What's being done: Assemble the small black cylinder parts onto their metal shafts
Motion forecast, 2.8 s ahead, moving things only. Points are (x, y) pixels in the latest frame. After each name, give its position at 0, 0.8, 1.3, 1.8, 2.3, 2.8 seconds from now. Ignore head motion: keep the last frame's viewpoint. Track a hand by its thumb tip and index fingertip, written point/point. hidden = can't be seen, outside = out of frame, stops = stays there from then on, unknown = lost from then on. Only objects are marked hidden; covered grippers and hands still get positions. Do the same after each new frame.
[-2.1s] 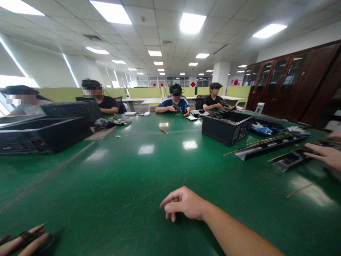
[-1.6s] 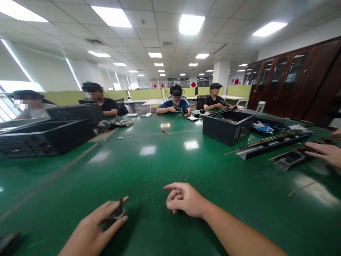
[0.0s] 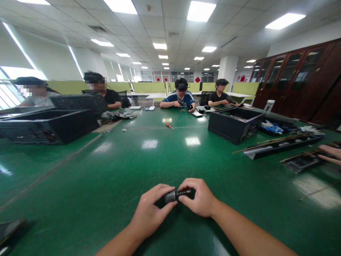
right hand: (181, 198)/(178, 195) (180, 197)/(178, 193) (181, 196)/(179, 193) (182, 194)/(180, 190) (183, 192)/(182, 188) (183, 190)/(182, 187)

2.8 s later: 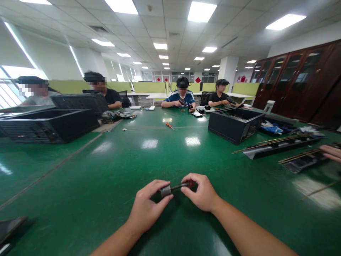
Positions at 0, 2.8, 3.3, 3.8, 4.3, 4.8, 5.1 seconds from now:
black and silver cylinder part on metal shaft: hidden hidden hidden (130, 205) (165, 194) (169, 198) (169, 198)
right hand: (183, 189)/(182, 186) (175, 210)/(169, 204) (173, 214)/(168, 207) (173, 210)/(169, 193) (183, 203)/(174, 182) (176, 204)/(174, 197) (175, 203)/(174, 201)

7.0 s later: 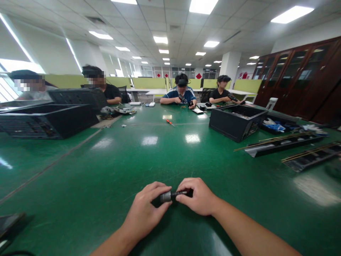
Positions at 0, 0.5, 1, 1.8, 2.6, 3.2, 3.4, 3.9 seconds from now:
right hand: (177, 198)/(176, 198) (178, 198)/(177, 197) (178, 197)/(177, 196) (179, 197)/(178, 196) (180, 195)/(179, 195) (181, 193)/(180, 194) (181, 193)/(181, 194) (183, 191)/(182, 191)

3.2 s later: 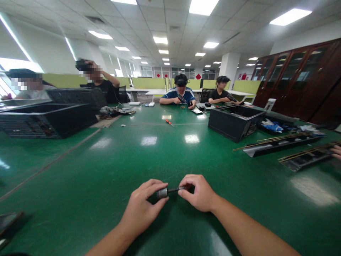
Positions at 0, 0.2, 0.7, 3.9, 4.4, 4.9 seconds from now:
right hand: (180, 192)/(179, 193) (180, 192)/(179, 193) (181, 189)/(181, 190) (173, 207)/(166, 201) (172, 209)/(165, 202) (171, 208)/(166, 194)

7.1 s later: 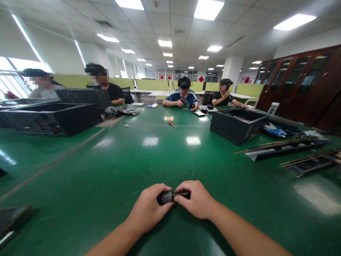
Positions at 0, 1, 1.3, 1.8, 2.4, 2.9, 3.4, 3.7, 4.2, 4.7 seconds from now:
black and silver cylinder part on metal shaft: (168, 197) (167, 196) (166, 195) (165, 194) (165, 194) (165, 193) (165, 193) (165, 192) (164, 192) (162, 190)
left hand: (171, 201)/(172, 194) (170, 200)/(171, 193) (170, 199)/(170, 191) (169, 198)/(169, 190) (169, 198)/(169, 191) (168, 198)/(169, 190) (168, 198)/(169, 190) (167, 197)/(169, 189) (167, 196)/(168, 188) (165, 194)/(166, 186)
right hand: (176, 199)/(173, 197) (177, 198)/(175, 196) (177, 198)/(176, 195) (178, 196)/(177, 194) (178, 196)/(177, 194) (178, 196)/(177, 194) (178, 196)/(177, 194) (178, 196)/(177, 194) (179, 195)/(177, 192) (180, 192)/(178, 189)

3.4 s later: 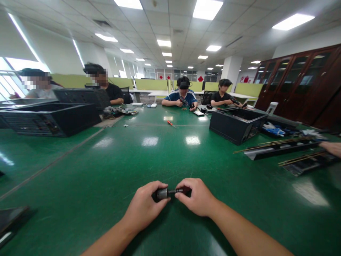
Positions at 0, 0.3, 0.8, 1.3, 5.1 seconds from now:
right hand: (177, 196)/(176, 193) (177, 196)/(176, 193) (177, 194)/(176, 192) (179, 191)/(177, 189) (174, 214)/(169, 199)

